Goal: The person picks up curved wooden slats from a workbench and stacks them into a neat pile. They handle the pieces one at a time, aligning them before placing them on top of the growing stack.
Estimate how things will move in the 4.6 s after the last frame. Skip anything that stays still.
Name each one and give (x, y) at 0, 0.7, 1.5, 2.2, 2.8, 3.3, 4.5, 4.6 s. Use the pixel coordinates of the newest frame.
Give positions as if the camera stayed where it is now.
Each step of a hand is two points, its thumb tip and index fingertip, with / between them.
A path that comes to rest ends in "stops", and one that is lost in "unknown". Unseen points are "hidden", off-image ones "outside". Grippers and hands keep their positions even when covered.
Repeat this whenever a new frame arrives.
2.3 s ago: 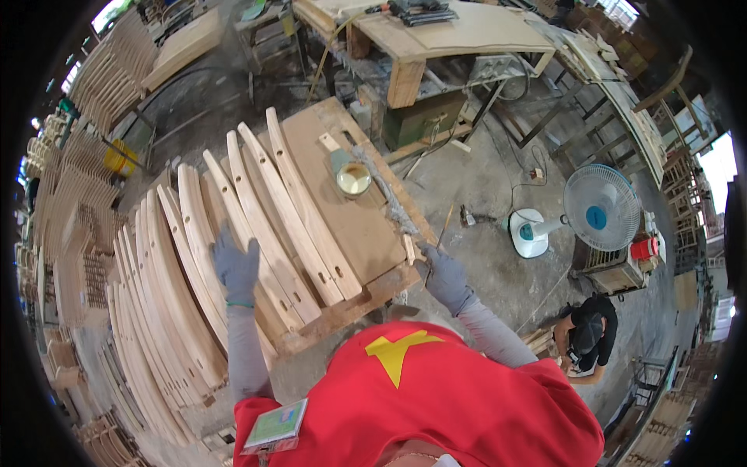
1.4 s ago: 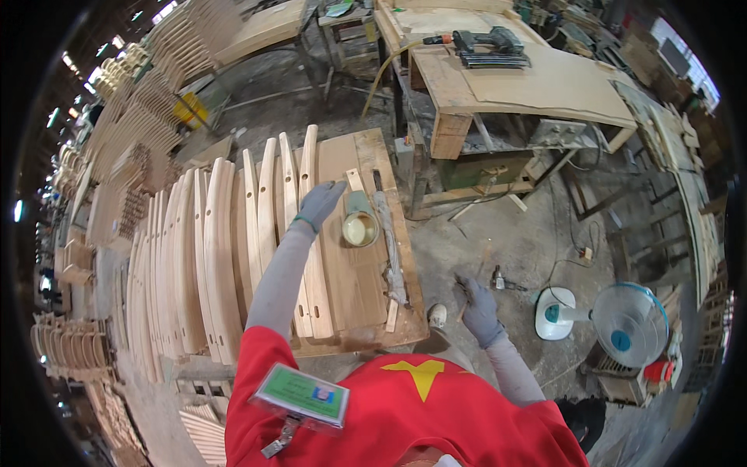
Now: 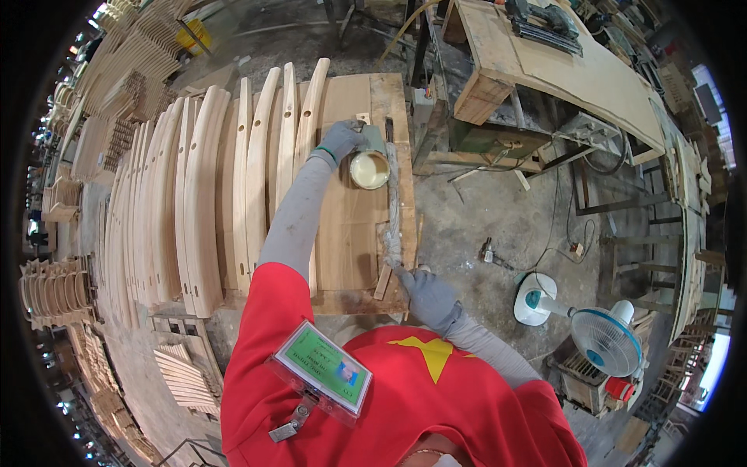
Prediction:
pair of curved wooden slats: (296, 169) (296, 169) (305, 174) (399, 135) (612, 122) (629, 113) (620, 105) (620, 105)
pair of curved wooden slats: (250, 181) (250, 181) (252, 183) (256, 184) (356, 76) (593, 94) (578, 84) (599, 92)
left hand: (369, 137)/(367, 127) (237, 293)/(233, 283) (281, 197)/(246, 169) (279, 197)/(243, 166) (325, 177)/(291, 112) (593, 129)/(564, 69) (577, 109)/(556, 84) (557, 142)/(539, 112)
right hand: (407, 287)/(400, 269) (378, 234)/(360, 211) (280, 199)/(315, 162) (379, 158)/(426, 115) (603, 104)/(620, 105) (628, 97)/(634, 98) (618, 244)/(612, 224) (603, 246)/(595, 231)

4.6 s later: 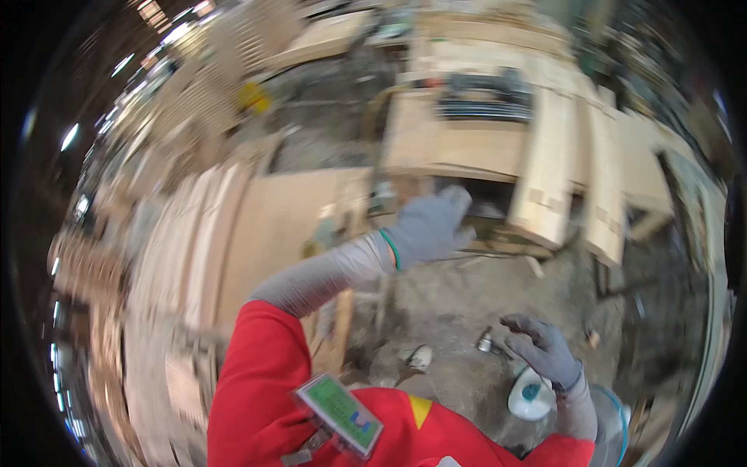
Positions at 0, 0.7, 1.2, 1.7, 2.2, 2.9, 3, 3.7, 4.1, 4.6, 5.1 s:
pair of curved wooden slats: (212, 245) (212, 245) (212, 245) (208, 250) (252, 251) (242, 251) stops
pair of curved wooden slats: hidden hidden hidden hidden (221, 252) (217, 257) (218, 256) (259, 250) (276, 256) (277, 253) (227, 254)
pair of curved wooden slats: hidden hidden hidden hidden hidden hidden hidden (199, 253) (215, 247) (212, 253) (202, 258)
left hand: (465, 228)/(453, 197) (256, 381)/(240, 369) (217, 321)/(193, 303) (218, 322)/(196, 301) (234, 326)/(214, 301) (177, 310)/(162, 293) (176, 307)/(163, 289) (213, 311)/(209, 285) (228, 297)/(225, 277) (225, 296)/(220, 277) (164, 303)/(154, 295)
right hand: (512, 344)/(511, 325) (284, 349)/(287, 337) (196, 285)/(207, 252) (203, 243)/(222, 217) (241, 241)/(263, 213) (211, 259)/(224, 236) (213, 256)/(225, 234) (255, 250)/(274, 222) (274, 250)/(298, 230) (279, 250)/(303, 233) (234, 267)/(248, 251)

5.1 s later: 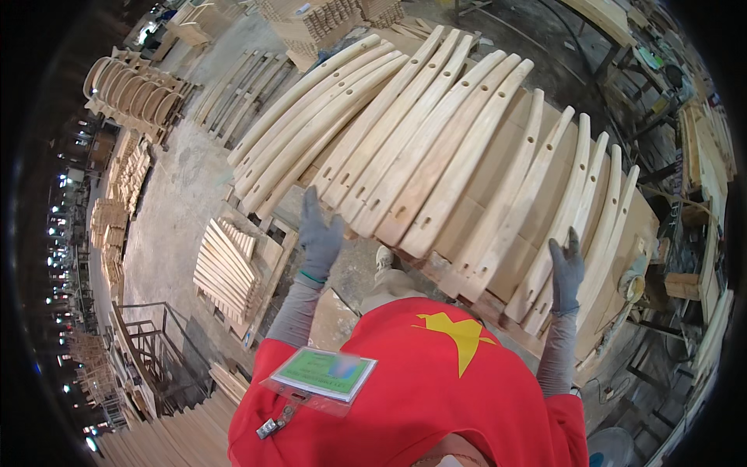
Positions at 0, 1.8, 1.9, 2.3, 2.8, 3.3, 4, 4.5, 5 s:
pair of curved wooden slats: hidden (426, 146) (421, 155) (404, 181) (388, 200) (385, 213) (563, 197) (565, 239) (589, 211)
pair of curved wooden slats: hidden hidden hidden (402, 191) (386, 208) (381, 220) (552, 201) (551, 243) (575, 215)
pair of curved wooden slats: hidden hidden hidden (397, 197) (381, 214) (374, 225) (547, 210) (547, 249) (573, 221)
left hand: (343, 216)/(316, 190) (325, 204)/(336, 184) (323, 195)/(335, 195) (310, 206)/(321, 205) (301, 209)/(309, 210) (283, 195)/(301, 201) (518, 199)/(524, 202) (576, 300)/(573, 289) (603, 256)/(599, 246)
right hand: (551, 242)/(569, 231) (424, 245)/(441, 239) (412, 269)/(433, 259) (412, 286)/(426, 278) (408, 294)/(428, 281) (428, 320)/(429, 304) (578, 270)/(575, 242) (586, 289)/(581, 258) (608, 227)/(597, 212)

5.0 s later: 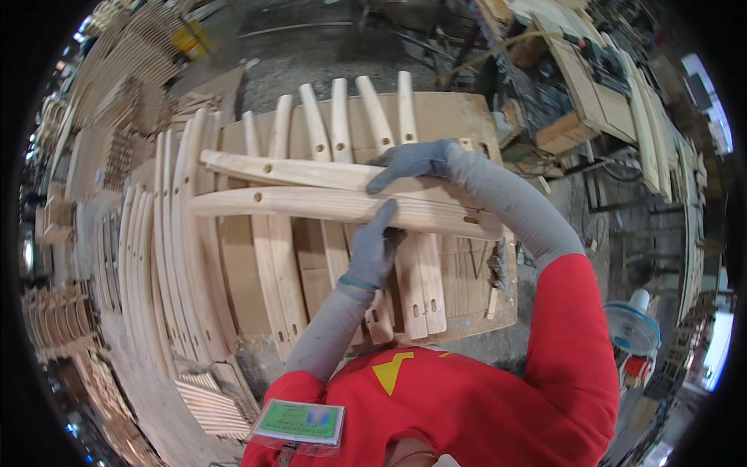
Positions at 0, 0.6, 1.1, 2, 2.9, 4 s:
pair of curved wooden slats: (344, 193) (375, 221) (383, 231) (387, 229) (364, 107) (372, 115)
pair of curved wooden slats: (344, 202) (361, 230) (358, 232) (358, 232) (358, 232) (363, 218)
pair of curved wooden slats: (344, 211) (359, 238) (356, 239) (356, 239) (356, 239) (360, 227)
thin wooden glue stick: hidden hidden (494, 239) (477, 258) hidden (520, 159)
left hand: (399, 221)/(395, 208) (363, 276)/(349, 235) (371, 253)/(407, 216) (366, 243)/(405, 211) (375, 129)/(406, 91) (333, 239)/(374, 195)
right hand: (371, 194)/(369, 175) (373, 218)/(379, 196) (485, 188)/(486, 177) (470, 273)/(473, 256) (470, 282)/(474, 276) (507, 173)/(506, 173)

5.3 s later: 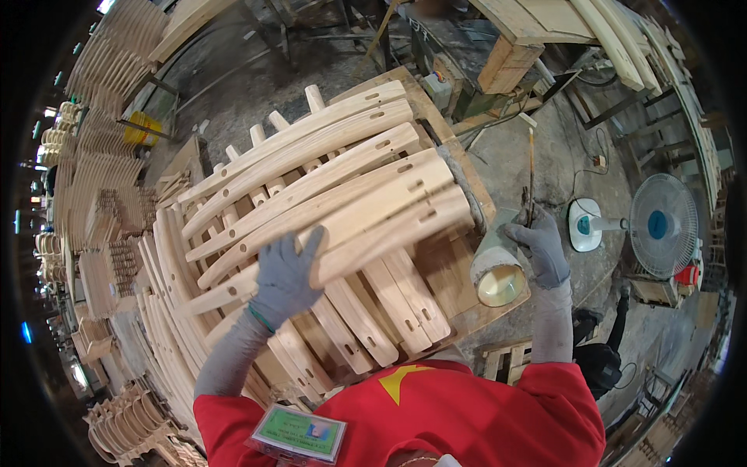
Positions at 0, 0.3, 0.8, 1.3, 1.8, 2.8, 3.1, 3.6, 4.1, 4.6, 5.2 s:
glue cup with gray-green handle: (498, 274) (488, 292) (463, 284) (470, 248) stops
thin wooden glue stick: (531, 169) (513, 189) (497, 207) (522, 192) (518, 249) hidden hidden hidden hidden hidden hidden
left hand: (317, 278)/(319, 226) (339, 293)/(322, 245) (354, 289)/(333, 266) (371, 299)/(352, 276) (368, 299)/(351, 277) (369, 297)/(354, 277) (376, 305)/(353, 288) (372, 336)/(335, 317) (374, 336)/(337, 317) (330, 352)/(289, 347) (314, 367)/(283, 350)
right hand: (507, 226)/(510, 216) (494, 244)/(497, 235) (482, 239)/(488, 234) (503, 220)/(502, 221) (516, 275)/(514, 276) (520, 258)/(530, 241) (521, 219)/(520, 200) (437, 175)/(428, 164) (445, 187)/(435, 173) (386, 310)/(375, 289) (298, 371)/(294, 348)

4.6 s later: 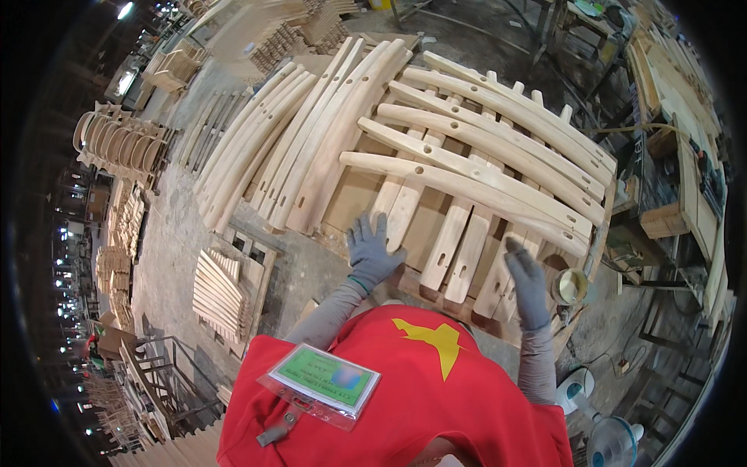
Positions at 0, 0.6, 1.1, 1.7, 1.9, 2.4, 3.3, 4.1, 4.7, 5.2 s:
bunch of curved wooden slats: (327, 131) (327, 131) (327, 140) (321, 131) (321, 136) (314, 155) (437, 271) (436, 256) (447, 245) (456, 237)
glue cup with gray-green handle: (571, 286) (571, 286) (571, 286) (571, 286) (571, 286) (571, 286) (571, 286) (569, 283) (598, 295) (601, 306)
left hand: (404, 250)/(381, 214) (385, 245)/(378, 210) (280, 188)/(287, 185) (269, 184)/(273, 176) (273, 198)/(280, 187) (303, 235)/(312, 227) (389, 269)/(424, 225) (369, 262)/(393, 222) (395, 248)/(423, 205) (477, 273)/(501, 225)
right hand: (509, 258)/(510, 241) (382, 231)/(392, 217) (321, 187)/(351, 179) (321, 191)/(352, 180) (314, 194)/(350, 180) (295, 190)/(337, 165) (438, 295)/(435, 244) (572, 277)/(581, 271) (623, 307)/(622, 304) (629, 316)/(626, 315)

